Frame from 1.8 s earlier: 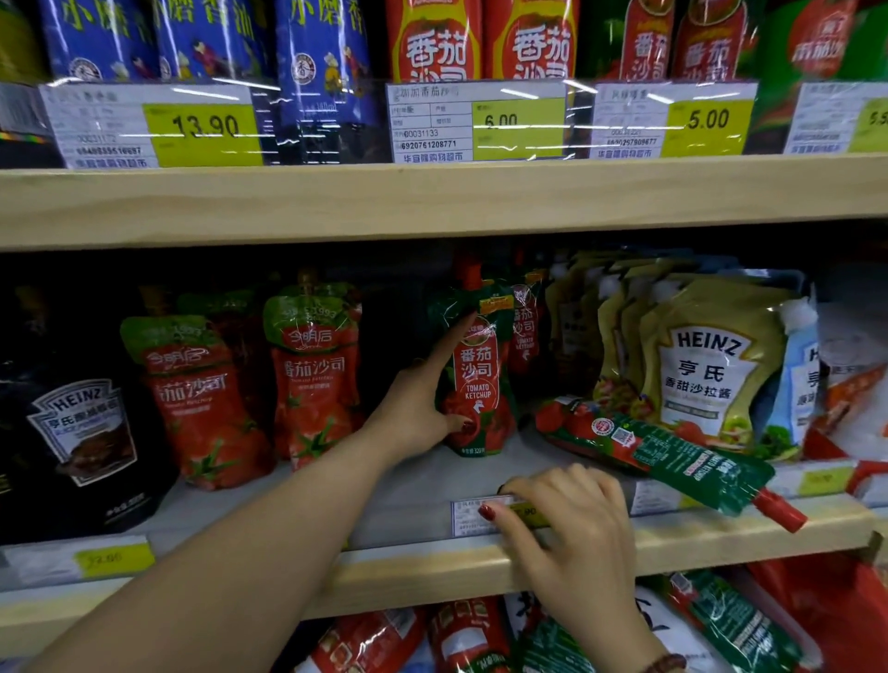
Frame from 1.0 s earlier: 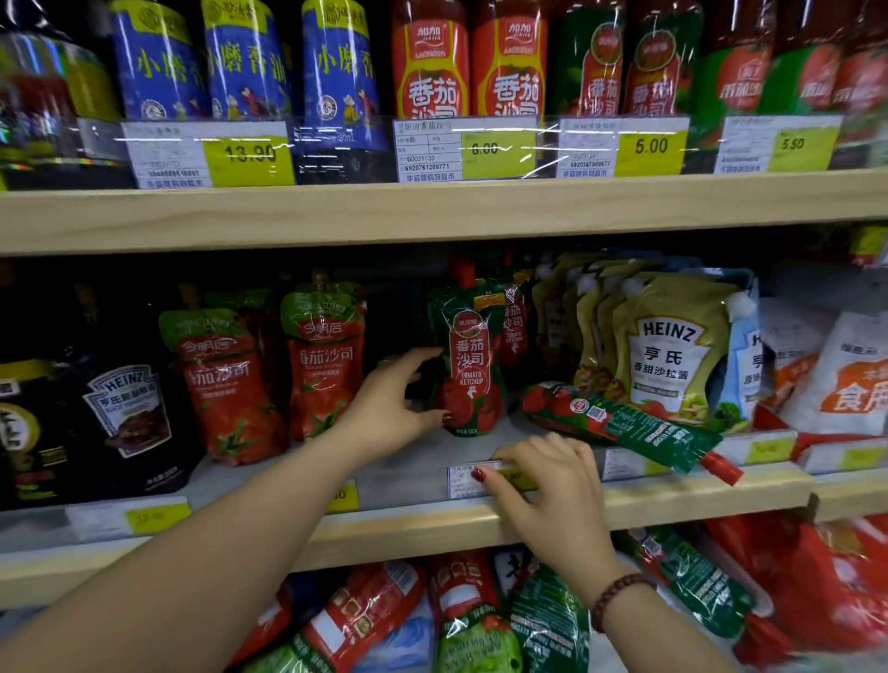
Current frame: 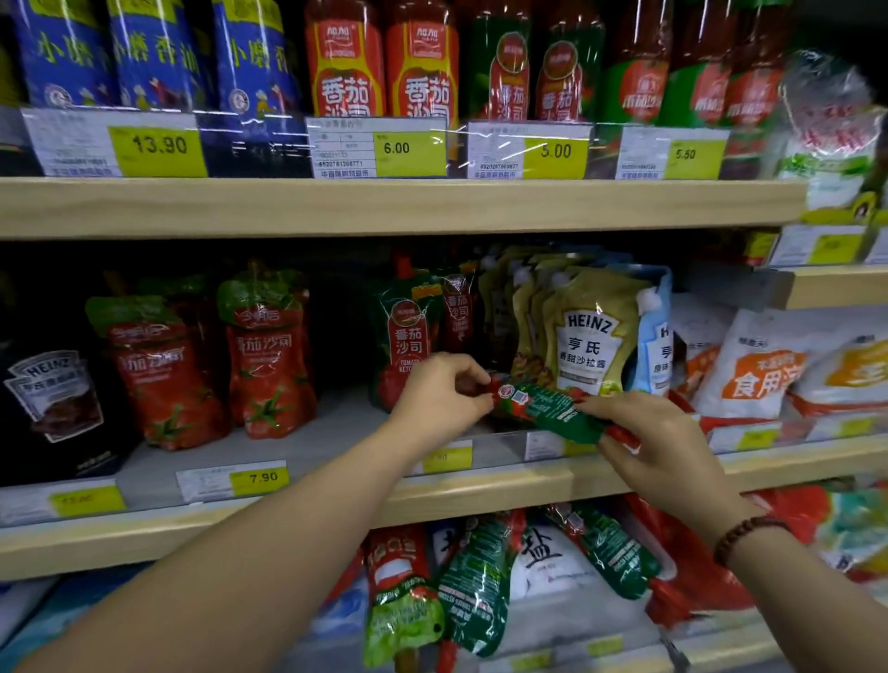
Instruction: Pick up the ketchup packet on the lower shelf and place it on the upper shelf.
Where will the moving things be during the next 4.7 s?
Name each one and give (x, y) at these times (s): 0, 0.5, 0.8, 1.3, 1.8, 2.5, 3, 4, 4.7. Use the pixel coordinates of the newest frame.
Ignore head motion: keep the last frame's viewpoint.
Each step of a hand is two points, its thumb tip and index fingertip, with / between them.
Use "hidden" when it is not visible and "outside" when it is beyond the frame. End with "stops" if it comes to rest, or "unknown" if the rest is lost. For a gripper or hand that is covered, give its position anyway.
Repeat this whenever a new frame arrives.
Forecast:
dark green ketchup pouch: (552, 411) (523, 360) (521, 358) (487, 354) (488, 351) (486, 346) (486, 339) stops
left hand: (495, 396)/(492, 383) (503, 381)/(497, 362) (524, 396)/(502, 344) (491, 379)/(473, 332) (481, 397)/(492, 297) (478, 387)/(501, 307) (477, 387)/(510, 331) (466, 379)/(468, 358) (417, 383)/(398, 351)
right hand: (605, 442)/(581, 409) (522, 308)/(518, 294) (518, 306)/(520, 284) (513, 407)/(525, 397) (518, 421)/(536, 441) stops

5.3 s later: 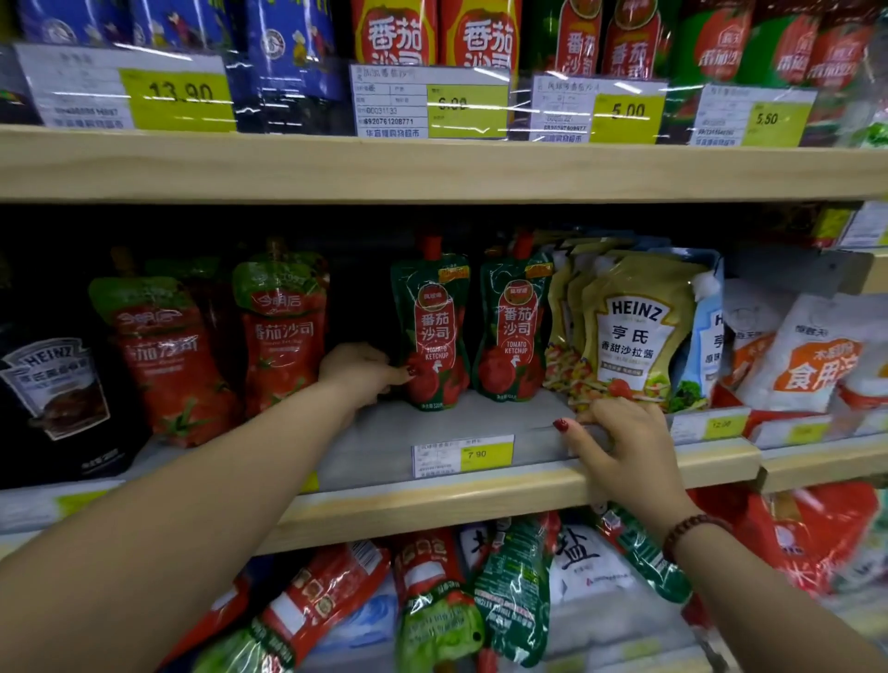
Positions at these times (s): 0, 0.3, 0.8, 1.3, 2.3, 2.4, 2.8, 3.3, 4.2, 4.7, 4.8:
dark green ketchup pouch: (515, 586) (515, 586) (515, 586) (521, 569) (485, 437) (473, 432) (459, 372) (514, 326) (539, 346) (546, 349) (547, 348)
left hand: (414, 375)/(389, 362) (469, 412)/(459, 394) (462, 440)/(465, 432) (457, 437)/(461, 436) (477, 508)/(475, 432) (475, 497)/(468, 421) (475, 419)/(455, 363) (530, 366)/(499, 310) (537, 364)/(523, 348) (539, 368)/(523, 350) (534, 371)/(511, 353)
right hand: (558, 416)/(579, 442) (538, 452)/(546, 437) (533, 664)/(504, 585) (557, 646)/(518, 614) (506, 338)/(500, 344) (490, 330)/(486, 334) (558, 359)/(546, 391) (523, 441)/(563, 447) stops

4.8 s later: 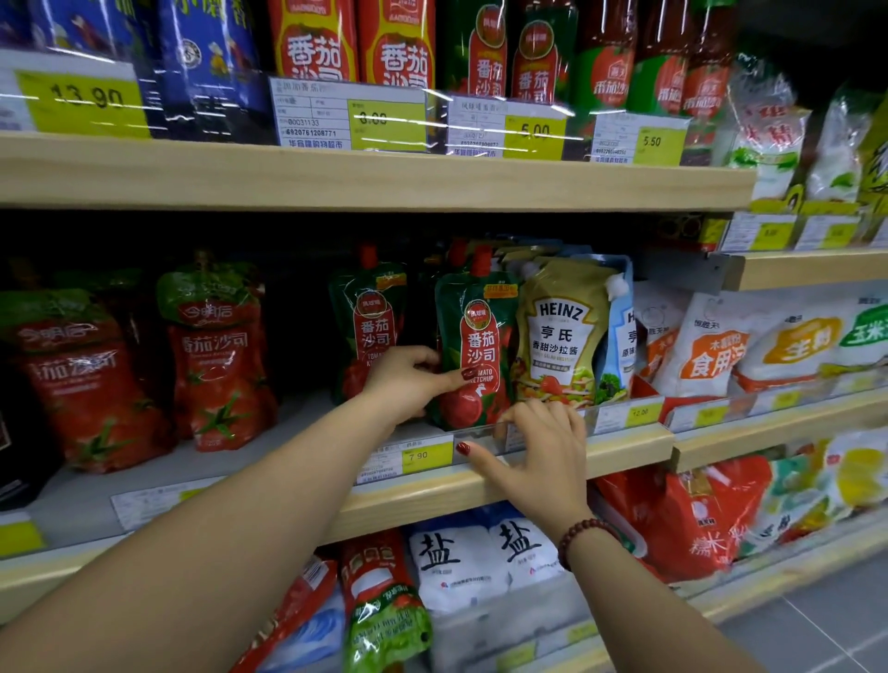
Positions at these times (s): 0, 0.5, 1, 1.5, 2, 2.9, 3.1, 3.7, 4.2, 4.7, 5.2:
dark green ketchup pouch: (577, 535) (577, 535) (581, 532) (570, 528) (569, 513) (425, 364) (409, 349) (385, 340) (393, 363) (381, 361) (364, 360)
left hand: (470, 372)/(450, 356) (471, 428)/(467, 403) (485, 420)/(491, 416) (484, 423)/(488, 420) (490, 417)/(494, 401) (439, 398)/(427, 353) (420, 387)/(411, 351) (342, 415)/(332, 383) (324, 446)/(309, 464) (332, 444)/(319, 461) (317, 431)/(322, 429)
right hand: (463, 438)/(502, 442) (538, 440)/(545, 405) (592, 571)/(607, 514) (640, 586)/(611, 543) (600, 469)/(599, 471) (437, 286)/(462, 212) (406, 352)/(441, 303) (385, 320)/(397, 300) (389, 345)/(423, 325) (377, 351)/(408, 339) (403, 389)/(415, 363)

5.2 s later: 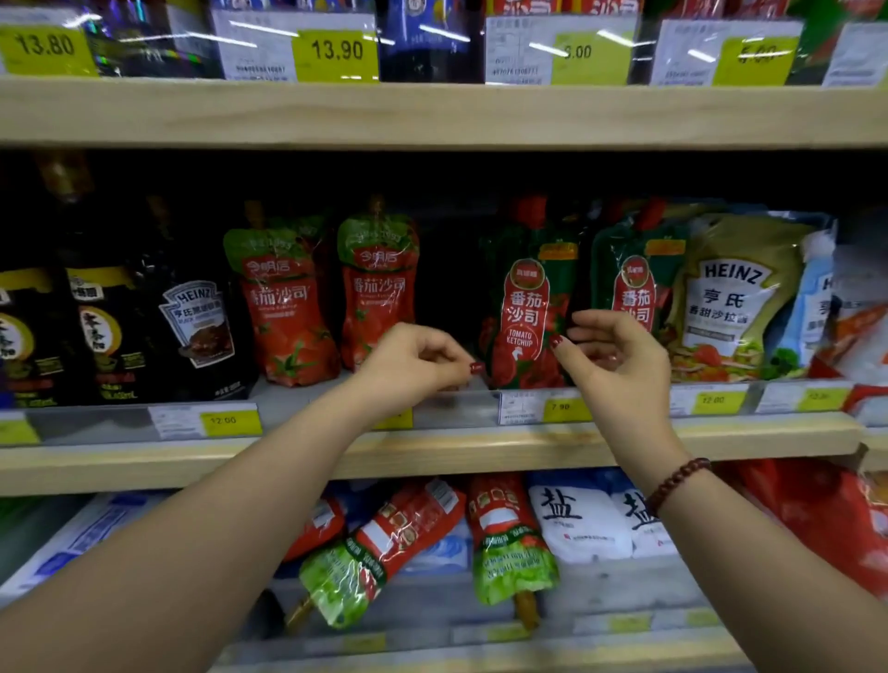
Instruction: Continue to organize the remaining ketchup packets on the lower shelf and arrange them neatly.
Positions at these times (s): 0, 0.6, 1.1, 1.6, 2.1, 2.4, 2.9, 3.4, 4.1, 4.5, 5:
red ketchup pouch with green top: (506, 536) (506, 536) (498, 530) (496, 513) (494, 447) (452, 363) (383, 347) (344, 287) (376, 310) stops
left hand: (471, 371)/(476, 370) (467, 401)/(478, 389) (466, 402)/(475, 389) (468, 403)/(477, 386) (427, 365)/(442, 365) (429, 419)/(440, 358) (391, 380)/(383, 345) (357, 322)/(339, 285) (377, 377)/(376, 329) (372, 380)/(369, 333) (362, 369)/(350, 338)
right hand: (557, 340)/(571, 315) (528, 553)/(516, 529) (529, 603)/(507, 557) (534, 526)/(516, 509) (504, 368)/(502, 366) (459, 273)/(467, 272) (489, 258)/(461, 270) (393, 398)/(400, 394) (396, 399)/(407, 400) stops

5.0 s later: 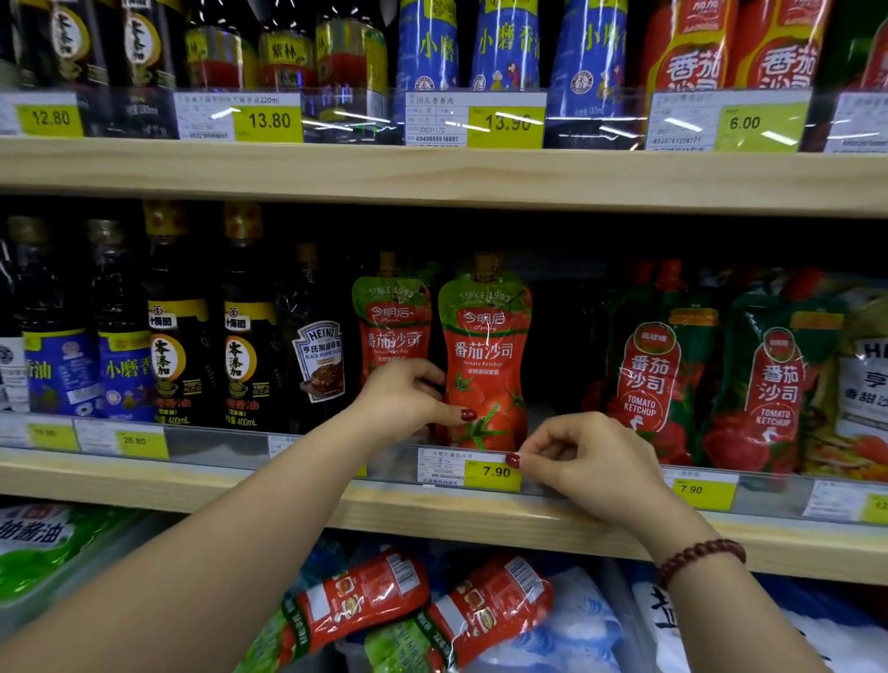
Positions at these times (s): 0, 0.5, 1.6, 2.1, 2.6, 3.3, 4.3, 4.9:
red ketchup pouch with green top: (463, 617) (463, 617) (463, 620) (454, 553) (455, 468) (383, 354) (376, 373) (375, 372)
left hand: (470, 419)/(456, 387) (417, 466)/(421, 436) (423, 452)/(416, 445) (394, 432)/(403, 433) (470, 518)/(459, 440) (396, 389)/(387, 334) (393, 416)/(326, 303) (385, 426)/(348, 307)
right hand: (507, 456)/(519, 462) (500, 456)/(497, 445) (469, 650)/(436, 631) (472, 505)/(460, 504) (475, 394)/(474, 395) (473, 466)/(494, 464) (476, 466)/(495, 466) (480, 472)/(496, 465)

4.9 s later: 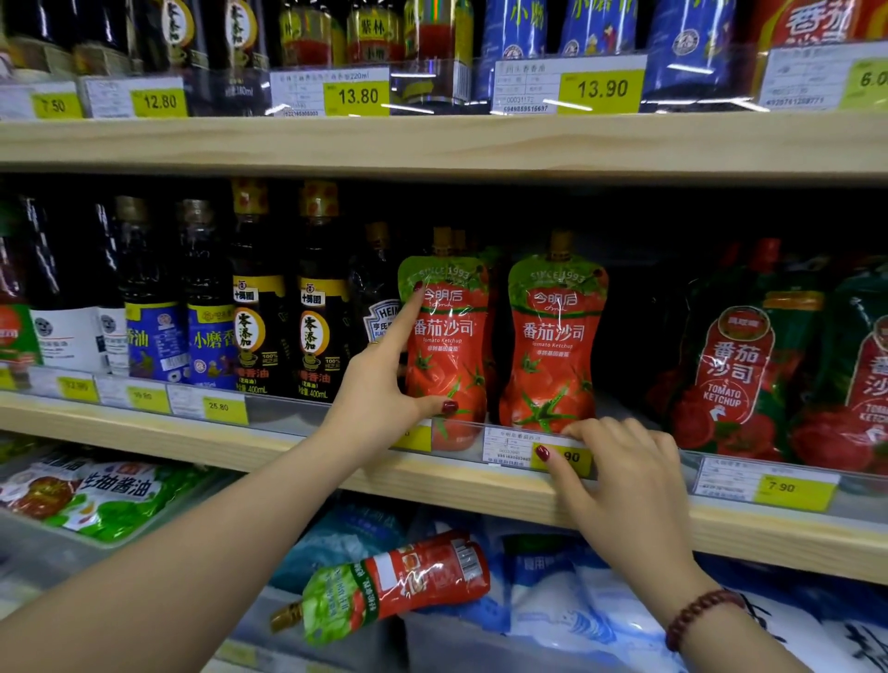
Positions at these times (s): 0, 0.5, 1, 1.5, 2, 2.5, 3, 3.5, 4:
red ketchup pouch with green top: (394, 583) (394, 583) (369, 589) (387, 590) (429, 543) (555, 416) (601, 398) (566, 324) (560, 325)
left hand: (451, 404)/(422, 283) (392, 401)/(393, 384) (387, 428)/(397, 407) (396, 427)/(397, 406) (398, 418)/(399, 410) (514, 437)/(518, 358) (573, 472)/(575, 331) (552, 390)/(548, 267) (552, 386)/(550, 272)
right hand: (548, 454)/(565, 448) (503, 485)/(506, 447) (385, 618)/(377, 544) (405, 619)/(387, 570) (442, 541)/(435, 511) (583, 393)/(566, 385) (625, 362)/(602, 360) (603, 454)/(625, 467) (605, 454)/(619, 460)

